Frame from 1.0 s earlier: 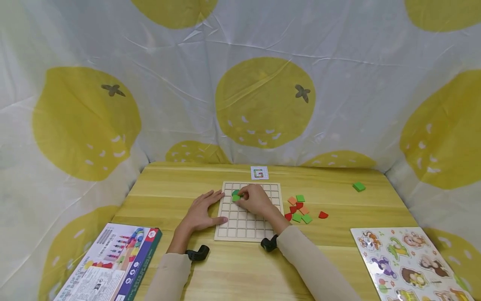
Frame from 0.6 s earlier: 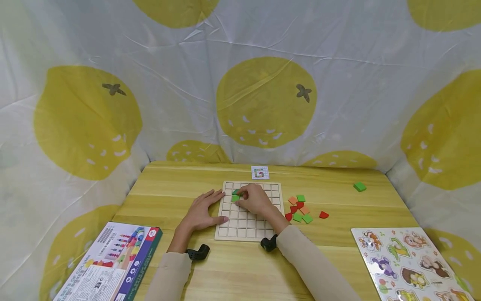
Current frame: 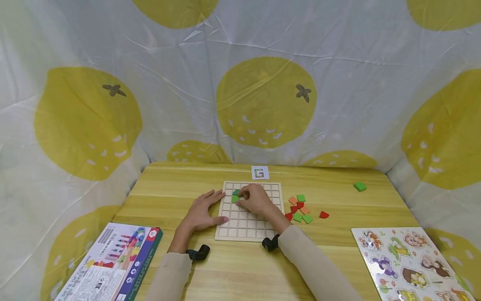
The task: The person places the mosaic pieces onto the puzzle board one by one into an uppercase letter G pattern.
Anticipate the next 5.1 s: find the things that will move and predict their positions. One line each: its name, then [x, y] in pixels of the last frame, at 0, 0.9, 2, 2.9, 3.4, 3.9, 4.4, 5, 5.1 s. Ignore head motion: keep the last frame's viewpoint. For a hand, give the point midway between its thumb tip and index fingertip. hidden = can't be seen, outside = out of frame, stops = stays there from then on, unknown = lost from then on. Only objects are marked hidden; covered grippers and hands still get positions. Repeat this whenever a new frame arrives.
orange square tile: [293, 200] [293, 200] [293, 200] [294, 199] [285, 201] [266, 201] [248, 204] [236, 207] [235, 207]
right hand: [232, 200] [270, 197] [288, 201] [291, 201] [282, 203] [261, 204] [244, 206] [232, 208] [231, 208]

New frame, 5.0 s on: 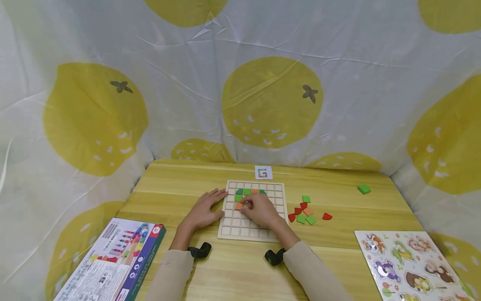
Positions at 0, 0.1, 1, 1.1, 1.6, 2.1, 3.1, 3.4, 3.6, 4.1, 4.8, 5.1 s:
light green square tile: [311, 220] [311, 220] [311, 220] [311, 220] hidden hidden [311, 218] [309, 216] [302, 211] [282, 204] [251, 207] [242, 211]
right hand: [235, 207] [234, 207] [244, 206] [249, 206] [275, 207] [296, 212] [308, 221] [305, 217] [299, 213] [278, 208] [246, 210] [237, 213]

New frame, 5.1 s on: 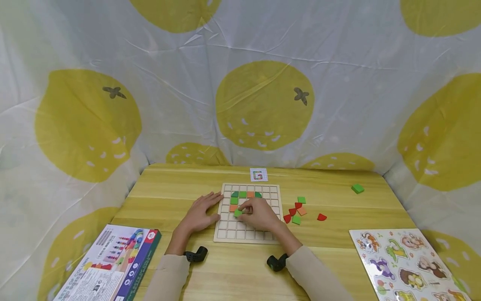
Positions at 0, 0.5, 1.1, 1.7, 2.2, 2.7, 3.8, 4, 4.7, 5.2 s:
red quarter-circle tile: [292, 212] [292, 212] [292, 212] [292, 212] [292, 212] [292, 212] [292, 210] [292, 211] [285, 207] [272, 209]
right hand: [233, 215] [227, 217] [228, 218] [249, 209] [278, 207] [287, 211] [289, 212] [288, 212] [281, 211] [267, 213]

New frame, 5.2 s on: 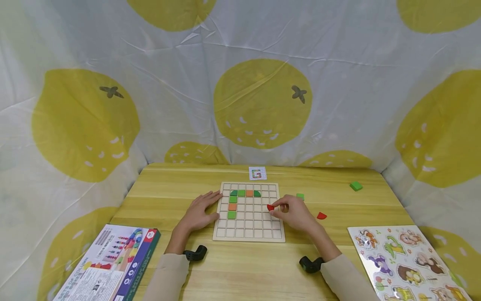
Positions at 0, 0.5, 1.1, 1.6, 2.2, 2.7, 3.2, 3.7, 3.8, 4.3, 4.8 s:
red quarter-circle tile: [271, 207] [251, 214] [233, 221] stops
right hand: [266, 212] [246, 218] [227, 225] [225, 226] [227, 225] [243, 217] [275, 213] [292, 218] stops

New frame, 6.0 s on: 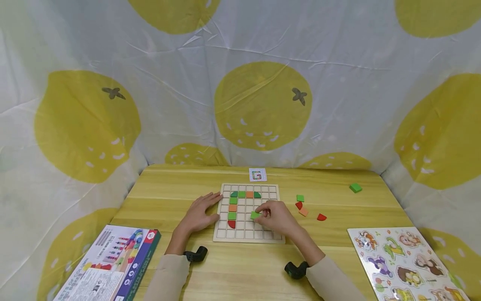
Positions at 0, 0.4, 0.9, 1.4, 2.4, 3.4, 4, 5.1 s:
light green square tile: [256, 215] [245, 220] [240, 223] stops
right hand: [250, 219] [239, 223] [235, 226] [235, 227] [267, 213] [301, 212] [302, 214] [293, 212]

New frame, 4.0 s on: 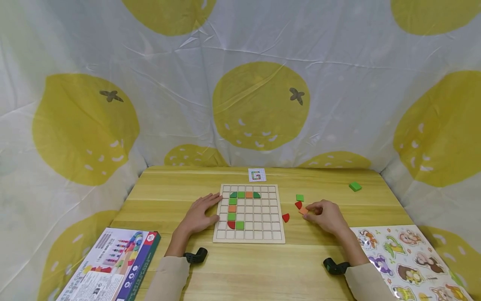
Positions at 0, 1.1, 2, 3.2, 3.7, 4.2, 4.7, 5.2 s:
orange square tile: [304, 212] [296, 208] [266, 213] [249, 224] stops
right hand: [301, 214] [293, 211] [262, 216] [245, 227] [246, 225] [261, 216] [281, 213] [282, 220]

